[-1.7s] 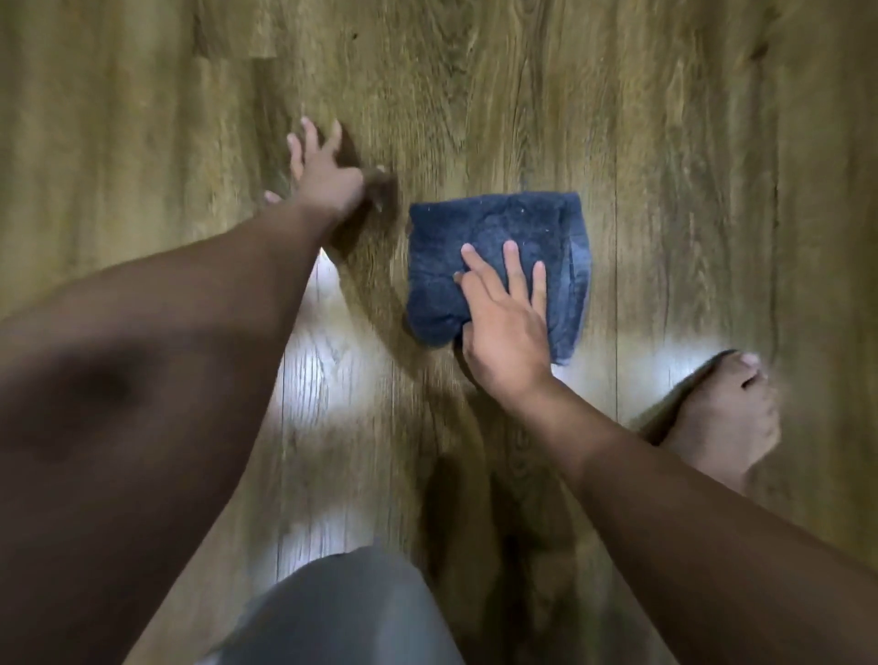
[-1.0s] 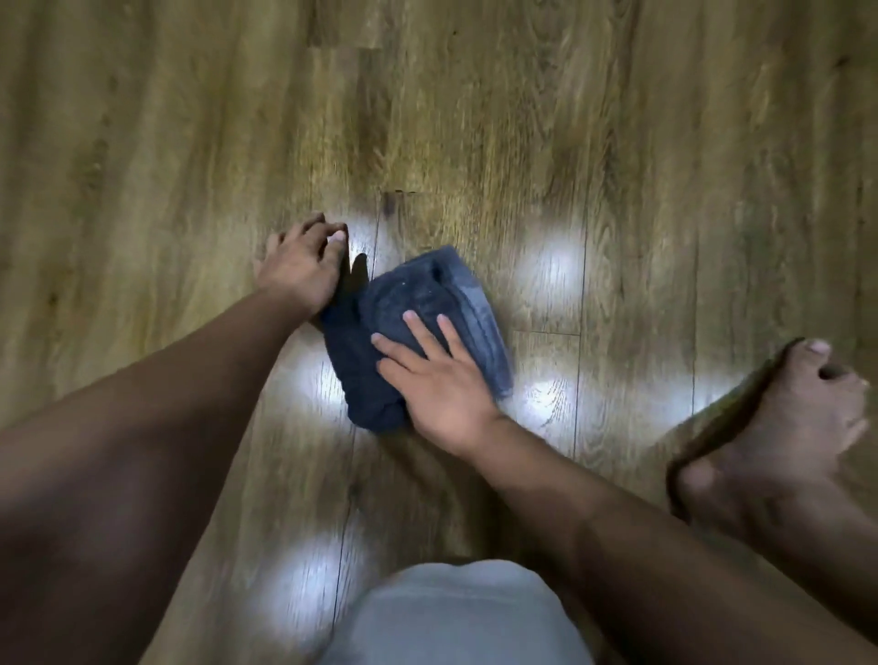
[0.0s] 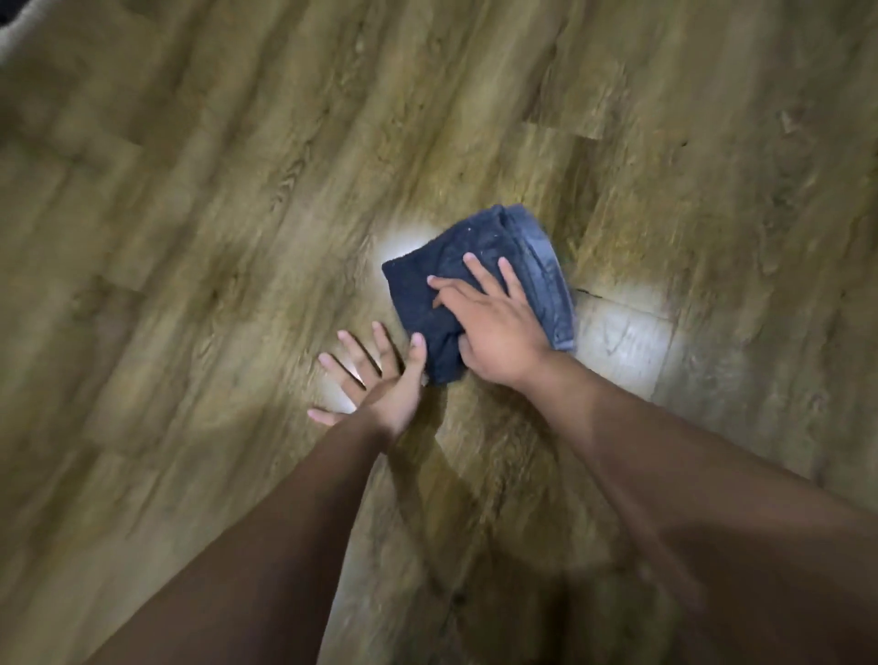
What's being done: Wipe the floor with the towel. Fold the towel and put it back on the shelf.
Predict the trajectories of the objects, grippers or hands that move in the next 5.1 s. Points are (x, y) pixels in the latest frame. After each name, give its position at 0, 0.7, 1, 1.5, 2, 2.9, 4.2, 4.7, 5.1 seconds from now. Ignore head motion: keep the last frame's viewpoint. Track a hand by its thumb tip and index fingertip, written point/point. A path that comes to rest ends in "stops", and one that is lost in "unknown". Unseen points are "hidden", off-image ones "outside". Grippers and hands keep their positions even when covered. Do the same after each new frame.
dark blue-gray towel: (479, 289) (498, 328) (544, 435) hidden hidden hidden hidden hidden hidden
left hand: (419, 335)/(376, 319) (406, 330)/(384, 315) (373, 284)/(424, 330) unknown
right hand: (473, 329)/(441, 303) (496, 375)/(462, 349) (540, 435)/(502, 414) unknown

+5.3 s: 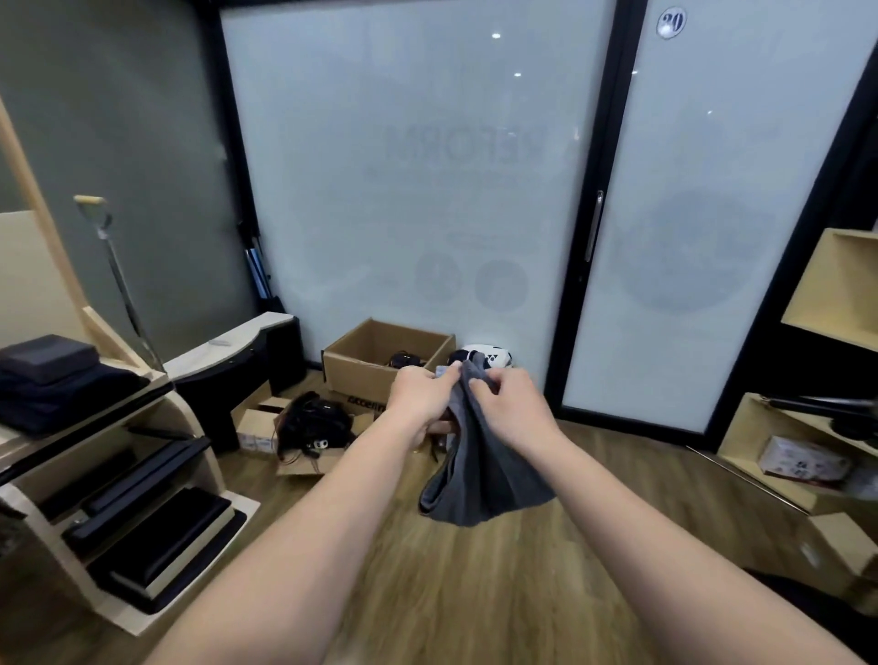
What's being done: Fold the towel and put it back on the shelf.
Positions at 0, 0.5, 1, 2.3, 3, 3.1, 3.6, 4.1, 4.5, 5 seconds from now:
dark blue-gray towel: (479, 452) (539, 411) (625, 331) (687, 251) (742, 245) (752, 237) (797, 225) (817, 243) (847, 282) (871, 314)
left hand: (460, 364)/(456, 393) (522, 356)/(506, 347) (632, 285)/(614, 282) (651, 262)/(645, 257) (772, 232)/(762, 226) (781, 224)/(767, 218) (780, 208)/(780, 204) (800, 228)/(797, 233) (820, 273)/(826, 272) (864, 288)/(867, 286)
right hand: (475, 379)/(484, 405) (540, 359)/(524, 354) (654, 291)/(667, 297) (722, 224)/(730, 233) (764, 228)/(783, 226) (774, 223)/(786, 219) (830, 221)/(832, 221) (844, 220)/(848, 226) outside outside

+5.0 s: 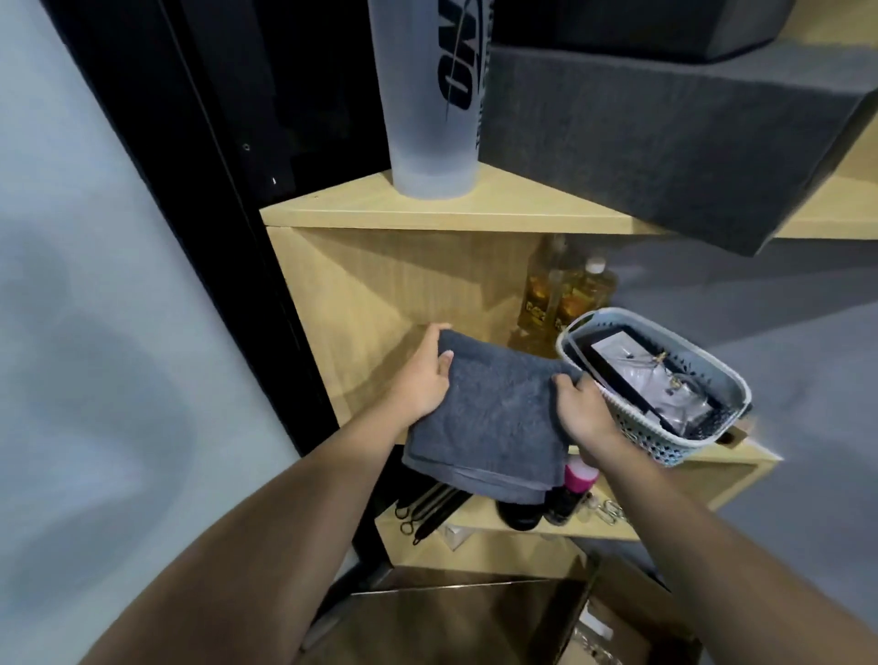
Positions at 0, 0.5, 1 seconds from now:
left hand: (450, 347)/(450, 326) (478, 405)/(461, 376) (481, 400)/(469, 368)
right hand: (553, 374)/(546, 377) (522, 396)/(536, 383) (511, 405)/(524, 381)

